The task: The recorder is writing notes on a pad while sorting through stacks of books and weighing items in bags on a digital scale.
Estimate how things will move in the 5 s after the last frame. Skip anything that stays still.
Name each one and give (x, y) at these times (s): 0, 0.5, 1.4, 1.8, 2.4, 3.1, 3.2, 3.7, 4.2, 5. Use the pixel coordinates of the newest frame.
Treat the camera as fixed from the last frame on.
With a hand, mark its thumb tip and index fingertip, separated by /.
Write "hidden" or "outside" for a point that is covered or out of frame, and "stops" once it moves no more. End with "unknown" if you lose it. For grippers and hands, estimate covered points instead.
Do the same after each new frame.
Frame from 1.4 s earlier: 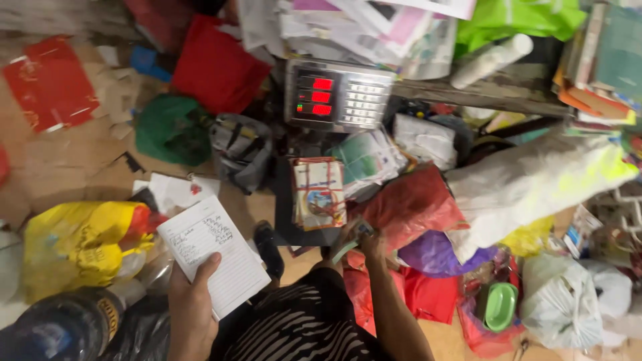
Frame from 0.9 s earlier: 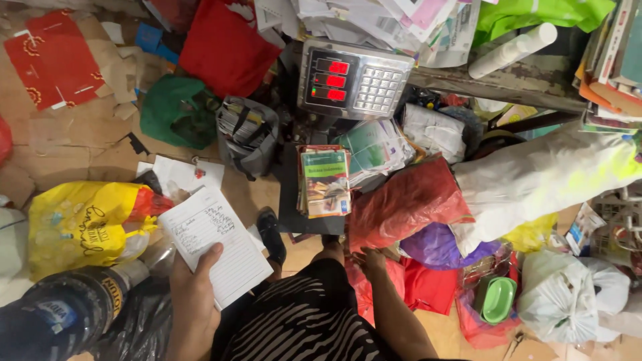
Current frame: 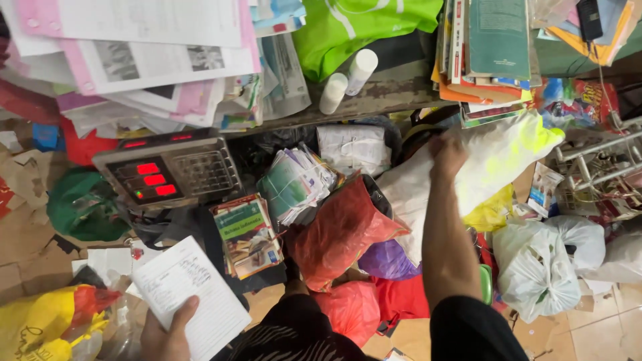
white lined notepad: (191, 298) (193, 299) (161, 326) outside outside (196, 307) (199, 301) (205, 274) (188, 280) outside
teal and orange Prakarya textbook: (499, 36) (508, 41) (320, 252) (256, 235) (236, 224) stops
red and white UN 2019 exam book: (457, 40) (457, 40) (457, 40) (457, 40) (457, 40) (457, 40) (457, 40) (473, 42) (392, 137) (271, 281)
left hand: (194, 299)/(184, 283) (197, 305)/(179, 289) (162, 329)/(155, 310) outside outside (197, 307)/(187, 290) (204, 299)/(193, 283) (210, 274)/(195, 264) (194, 281)/(183, 270) outside/(69, 355)
right hand: (448, 136)/(441, 138) (489, 77)/(482, 87) (339, 243)/(342, 244) (266, 244)/(273, 239) (289, 281)/(299, 282) (435, 150)/(430, 151) (462, 116)/(454, 122) (483, 57)/(464, 60) (532, 74)/(523, 70) (300, 284)/(299, 295)

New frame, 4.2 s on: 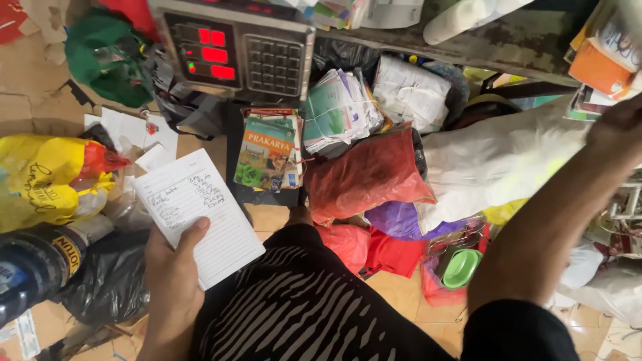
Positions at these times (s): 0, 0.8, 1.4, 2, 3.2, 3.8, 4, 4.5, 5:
white lined notepad: (199, 218) (48, 285) (19, 287) (23, 292) (81, 316) (190, 320) (208, 322) (143, 274) (134, 214)
red and white UN 2019 exam book: (461, 121) (275, 233) (272, 244) (266, 245) (251, 194) stops
left hand: (205, 222)/(194, 204) (46, 285)/(50, 258) (12, 295)/(14, 264) (20, 298)/(23, 270) (74, 324)/(76, 294) (190, 326)/(190, 298) (207, 330)/(207, 299) (137, 289)/(142, 257) (129, 217)/(139, 188)
right hand: outside (302, 244)/(298, 255) (282, 259)/(276, 264) (275, 251)/(272, 258) (295, 297)/(295, 299) (332, 323)/(330, 323) (329, 320)/(327, 319) (333, 283)/(328, 284) (336, 273)/(336, 269)

